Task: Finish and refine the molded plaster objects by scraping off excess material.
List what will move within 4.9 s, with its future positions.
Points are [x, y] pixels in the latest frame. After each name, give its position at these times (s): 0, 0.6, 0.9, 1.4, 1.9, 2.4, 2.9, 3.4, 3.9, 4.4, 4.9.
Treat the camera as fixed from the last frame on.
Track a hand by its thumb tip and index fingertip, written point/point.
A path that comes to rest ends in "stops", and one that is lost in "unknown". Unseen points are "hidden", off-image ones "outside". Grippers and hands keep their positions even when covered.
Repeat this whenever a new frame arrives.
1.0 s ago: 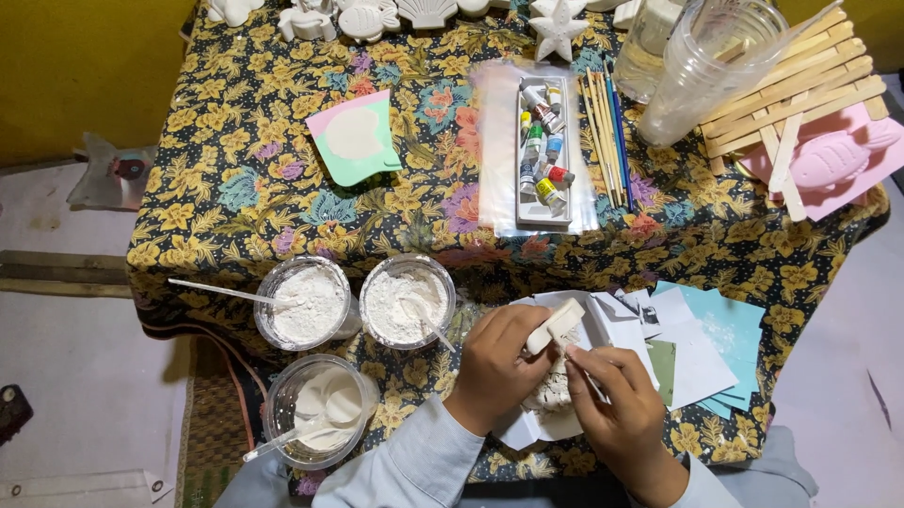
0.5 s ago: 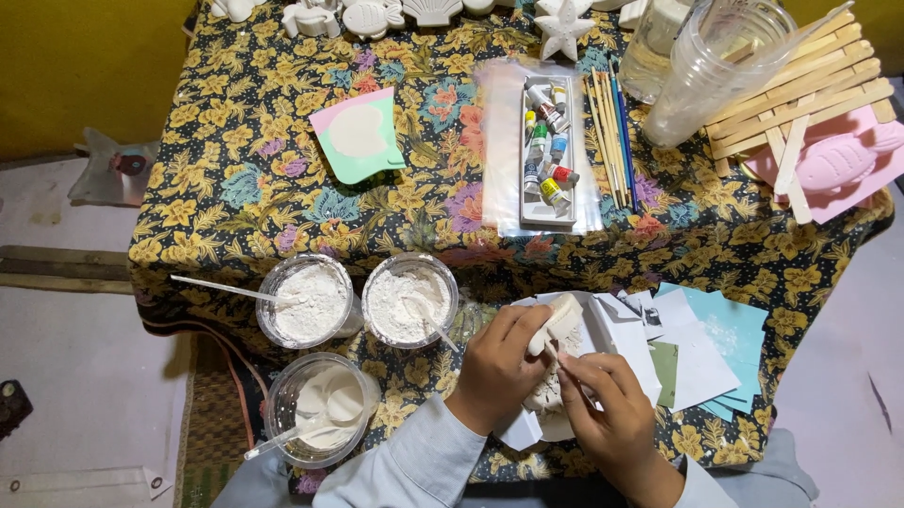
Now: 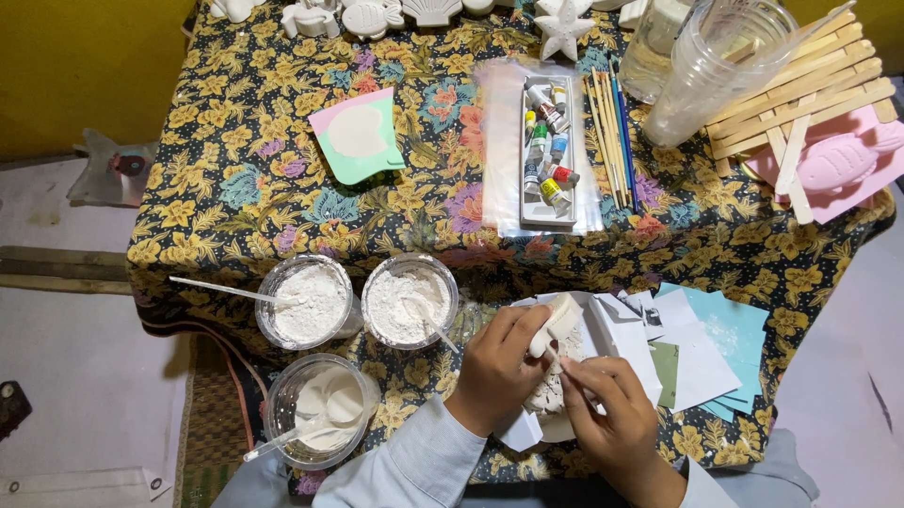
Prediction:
white molded plaster figure: [555, 323] [555, 325] [557, 328] [564, 340] [562, 340] [554, 333] [552, 335] [556, 344] [543, 328] [533, 314] [537, 321]
wooden scraping stick: [573, 373] [571, 378] [551, 389] [656, 339] [628, 329] [636, 353] [647, 329] [631, 324] [589, 325] [591, 340] [579, 369]
left hand: [558, 348]/[545, 308] [555, 342]/[545, 310] [556, 340]/[549, 311] [571, 352]/[558, 330] [573, 360]/[569, 329] [563, 344]/[563, 316] [562, 350]/[565, 319] [570, 358]/[568, 316] [529, 324]/[555, 287] [520, 311]/[539, 268] [521, 319]/[542, 274]
right hand: [564, 382]/[566, 361] [561, 387]/[561, 368] [548, 396]/[548, 371] [662, 355]/[669, 334] [600, 349]/[624, 275] [581, 356]/[646, 311] [612, 330]/[647, 283] [603, 327]/[630, 279] [587, 334]/[582, 305] [584, 360]/[578, 327] [572, 386]/[592, 305]

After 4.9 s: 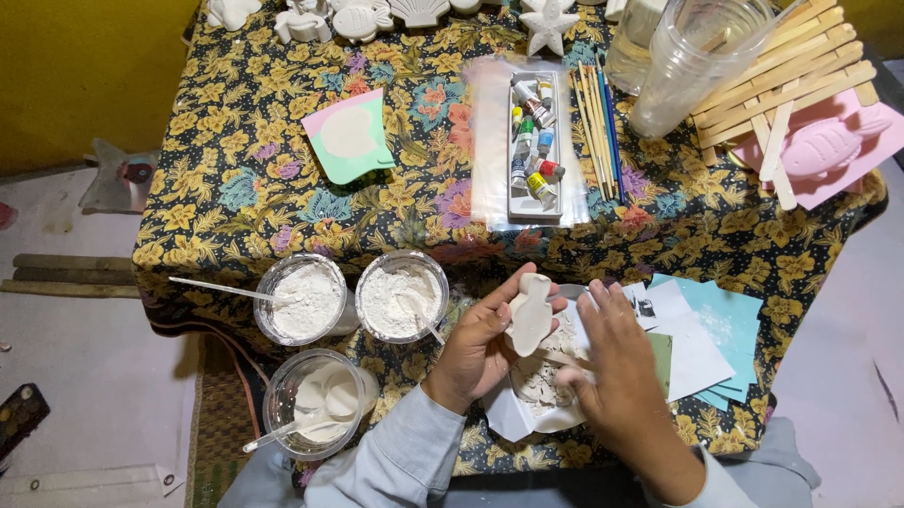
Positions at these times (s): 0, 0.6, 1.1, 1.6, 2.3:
white molded plaster figure: [530, 313] [526, 317] [527, 322] [537, 327] [540, 331]
wooden scraping stick: [571, 360] [582, 364] [591, 367] stops
small green sandpaper piece: [660, 363] [660, 363] [649, 331] [639, 302] [598, 322]
left hand: [512, 312]/[534, 267] [510, 306]/[539, 275] [507, 304]/[543, 280] [516, 308]/[558, 290] [532, 324]/[554, 287]
right hand: [563, 376]/[583, 296] [526, 393]/[536, 314] [655, 314]/[618, 275] [648, 308]/[644, 313] [603, 332]/[620, 285]

